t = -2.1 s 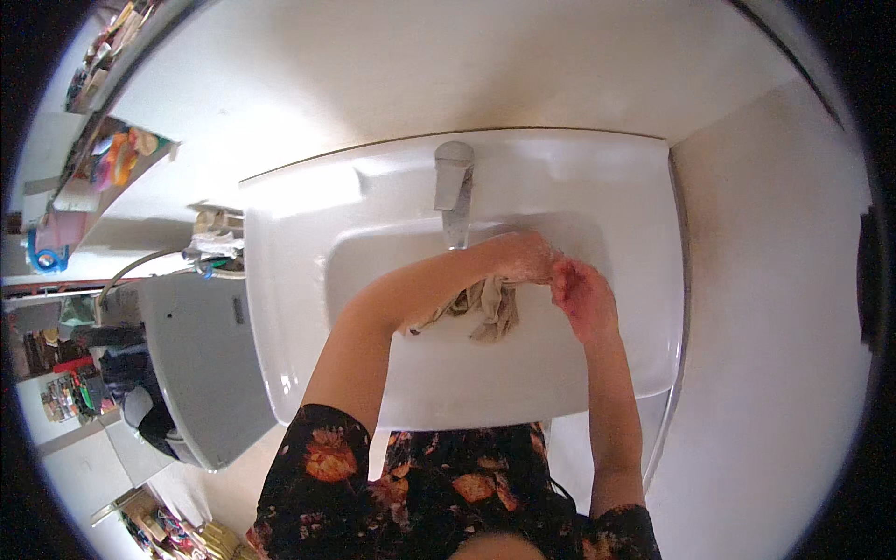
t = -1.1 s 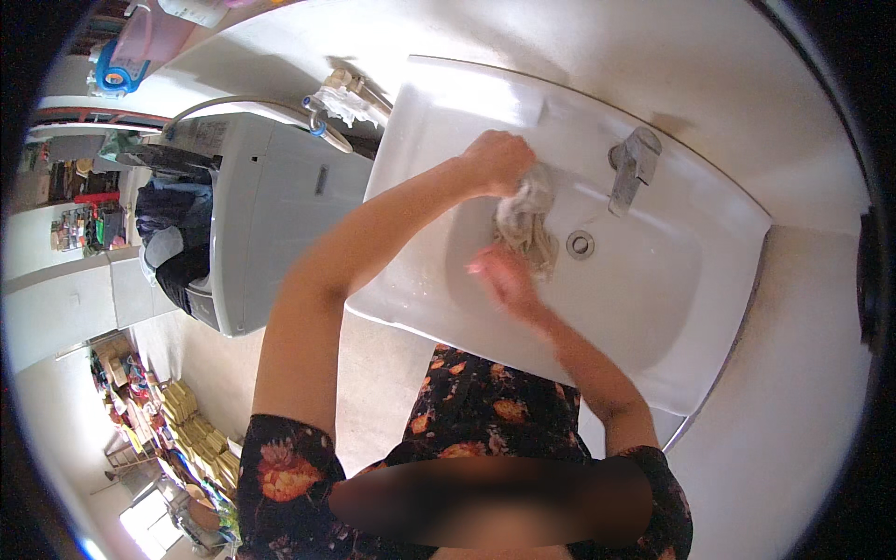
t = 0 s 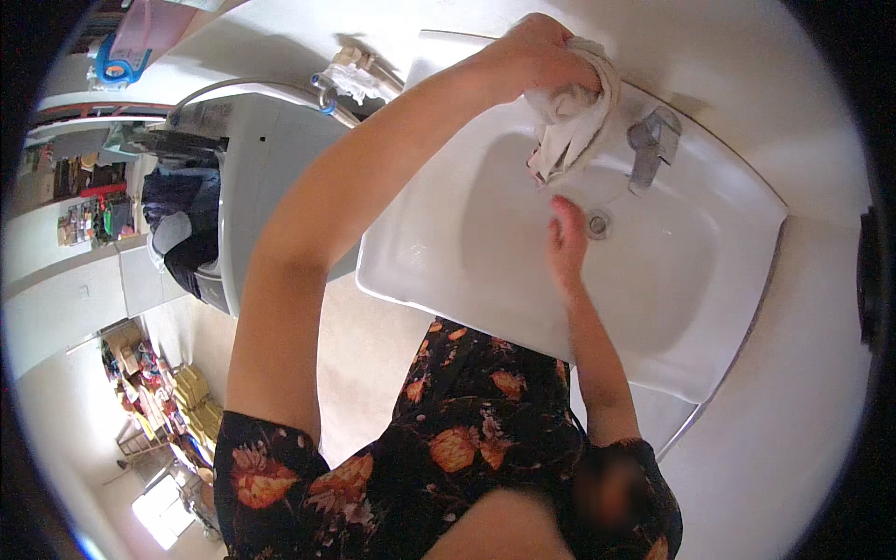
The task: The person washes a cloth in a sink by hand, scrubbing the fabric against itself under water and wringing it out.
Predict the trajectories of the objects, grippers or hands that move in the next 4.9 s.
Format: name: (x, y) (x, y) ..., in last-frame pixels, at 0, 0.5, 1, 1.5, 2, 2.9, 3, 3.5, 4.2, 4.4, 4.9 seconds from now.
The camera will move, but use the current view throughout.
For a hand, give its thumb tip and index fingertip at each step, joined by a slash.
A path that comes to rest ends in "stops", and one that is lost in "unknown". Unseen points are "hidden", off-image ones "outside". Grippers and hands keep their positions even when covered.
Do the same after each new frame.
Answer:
beige cloth: (574, 112) (551, 109) (575, 126) (640, 231) (634, 216) (625, 247) (622, 251) (589, 259) (533, 254) (546, 226) (592, 242)
left hand: (592, 87)/(583, 73) (555, 94)/(552, 81) (541, 118)/(565, 82) (545, 197)/(574, 162) (499, 163)/(536, 97) (500, 227)/(525, 163) (487, 234)/(514, 163) (468, 254)/(491, 188) (420, 254)/(450, 188) (419, 208)/(441, 143) (464, 189)/(487, 135)
right hand: (554, 219)/(558, 197) (448, 135)/(452, 108) (495, 221)/(497, 206) (644, 235)/(635, 238) (475, 223)/(484, 192) (716, 217)/(748, 232) (689, 174)/(726, 186) (599, 202)/(619, 167) (570, 190)/(562, 193) (621, 175)/(601, 163) (553, 331)/(558, 306)

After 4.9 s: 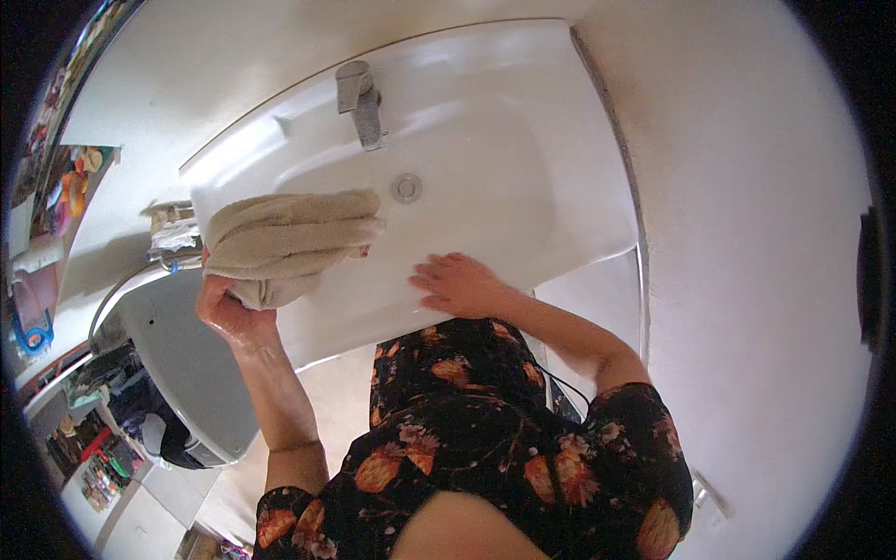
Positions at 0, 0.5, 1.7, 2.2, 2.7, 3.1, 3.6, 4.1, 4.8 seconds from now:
beige cloth: (288, 244) (294, 232) (282, 236) (261, 254) (250, 245) (320, 224) (420, 202) (418, 207) (407, 202)
left hand: (224, 276)/(221, 227) (232, 258)/(239, 213) (223, 261)/(237, 217) (194, 304)/(196, 251) (195, 293)/(192, 239) (290, 255)/(295, 180) (399, 140)/(414, 142) (371, 161)/(390, 169) (366, 185)/(381, 180)
right hand: (429, 301)/(419, 279) (567, 146)/(582, 120) (456, 303)/(463, 263) (440, 117)/(428, 127) (377, 239)/(377, 249) (389, 145)/(383, 150) (450, 179)/(454, 163) (474, 171)/(485, 163) (436, 172)/(439, 170)

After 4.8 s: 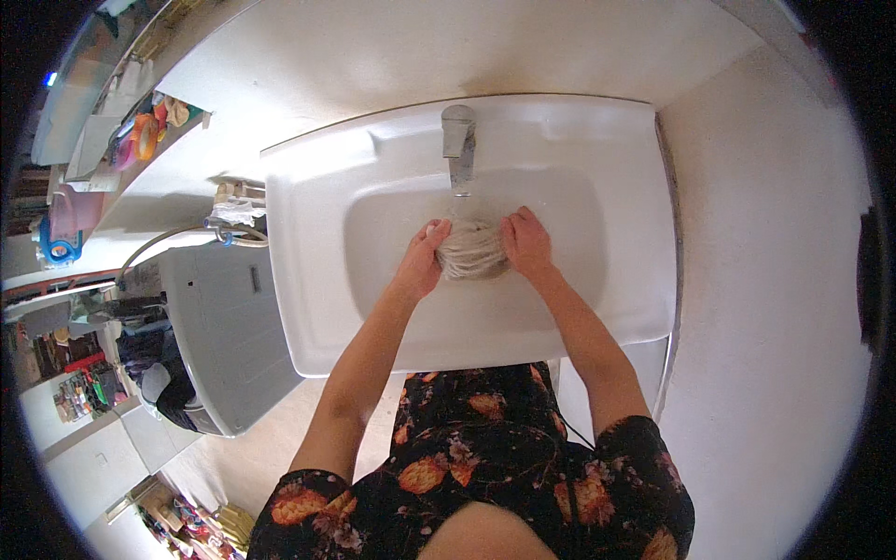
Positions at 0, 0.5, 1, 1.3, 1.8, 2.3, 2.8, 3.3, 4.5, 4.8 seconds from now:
beige cloth: (472, 246) (406, 261) (470, 237) (445, 237) (459, 251) (432, 261) (452, 244) (456, 252) (458, 248) (436, 258)
left hand: (438, 222)/(452, 219) (388, 231)/(421, 229) (397, 235)/(413, 232) (441, 226)/(457, 232) (406, 240)/(403, 226) (405, 233)/(426, 227) (443, 247)/(423, 212) (431, 269)/(419, 245) (420, 232)/(432, 230) (425, 236)/(441, 235)
right hand: (505, 225)/(508, 223) (396, 279)/(402, 259) (556, 230)/(566, 215) (427, 251)/(441, 237) (522, 227)/(536, 227) (392, 286)/(393, 269) (438, 157)/(441, 142) (500, 244)/(505, 236) (518, 213)/(536, 208) (410, 281)/(412, 259)

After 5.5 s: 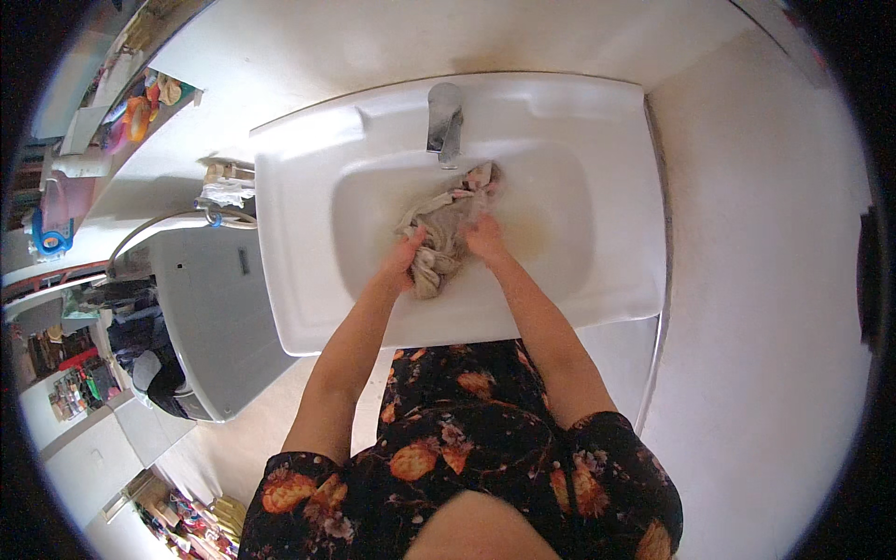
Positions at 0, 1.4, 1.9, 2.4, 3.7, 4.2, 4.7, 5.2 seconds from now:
beige cloth: (445, 228) (435, 238) (452, 228) (439, 229) (456, 204) (451, 211) (362, 165) (399, 234)
left hand: (421, 227)/(430, 232) (427, 209)/(439, 203) (397, 206)/(418, 201) (386, 240)/(385, 228) (445, 220)/(442, 209) (424, 197)/(418, 184) (320, 143)/(334, 129) (301, 235)/(311, 233)
right hand: (462, 223)/(473, 217) (435, 220)/(440, 214) (500, 185)/(509, 187) (510, 186)/(512, 182) (473, 209)/(470, 197) (502, 181)/(497, 168) (414, 213)/(416, 199) (432, 177)/(429, 164)

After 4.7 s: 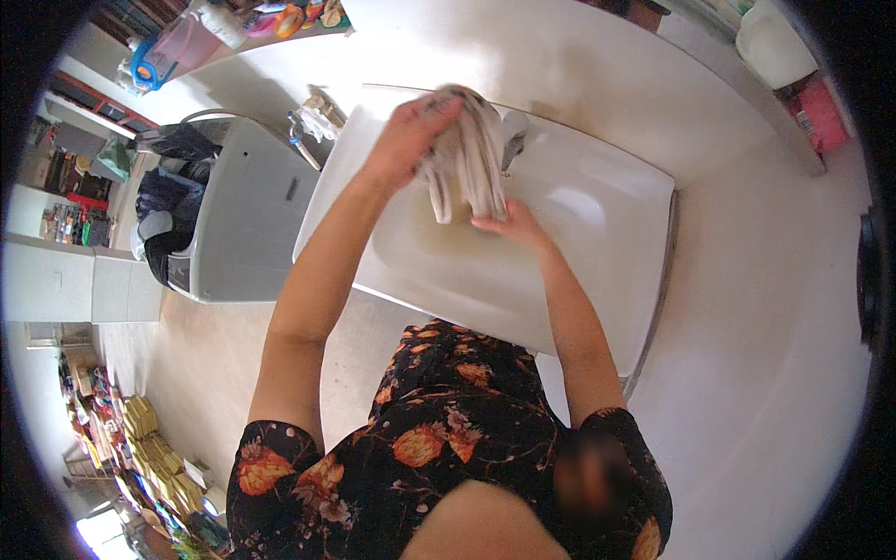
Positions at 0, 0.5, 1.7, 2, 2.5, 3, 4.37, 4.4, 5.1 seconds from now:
beige cloth: (465, 151) (460, 227) (466, 237) (496, 252) (473, 239) (486, 257) (480, 246) (473, 248) (425, 205)
left hand: (457, 103)/(467, 104) (379, 187)/(386, 192) (463, 237)/(477, 238) (468, 226)/(483, 229) (465, 224)/(480, 232) (448, 237)/(458, 237) (462, 239)/(470, 243) (467, 238)/(476, 246) (426, 149)/(440, 165)
right hand: (479, 220)/(484, 212) (512, 190)/(513, 183) (431, 251)/(439, 242) (536, 236)/(547, 243) (448, 242)/(450, 231) (549, 233)/(560, 230) (517, 236)/(530, 230) (502, 237)/(516, 230) (501, 259)/(507, 258)

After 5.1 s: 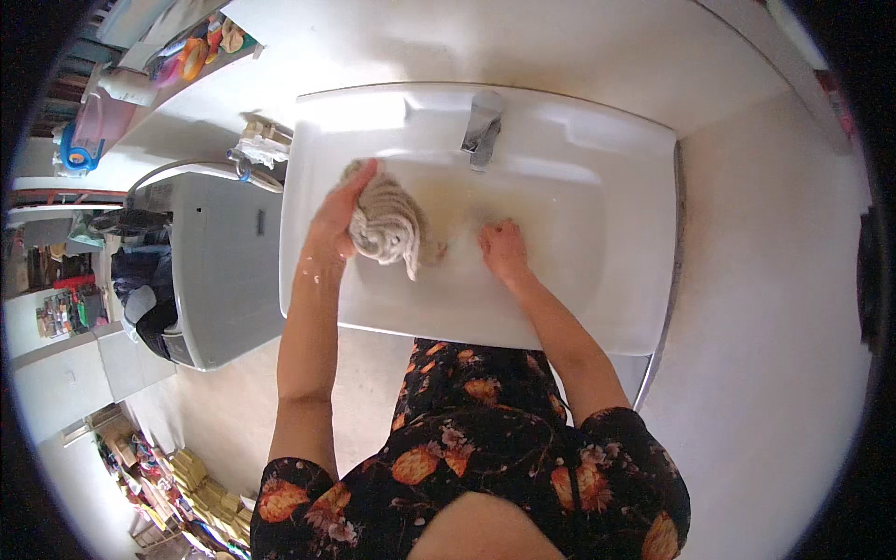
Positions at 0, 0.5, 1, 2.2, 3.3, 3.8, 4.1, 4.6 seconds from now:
beige cloth: (384, 221) (403, 230) (413, 236) (432, 249) (461, 239) (465, 247) (474, 234) (502, 224)
left hand: (368, 161)/(388, 170) (384, 231)/(397, 221) (405, 232)/(426, 231) (413, 249)/(401, 238) (410, 245)/(409, 239) (467, 218)/(481, 230) (465, 216)/(470, 217) (480, 194)/(481, 195)
right hand: (481, 239)/(487, 236) (456, 215)/(456, 217) (374, 258)/(383, 255) (426, 290)/(425, 281) (528, 206)/(520, 209) (485, 227)/(492, 216) (507, 170)/(524, 164) (561, 164)/(570, 173)

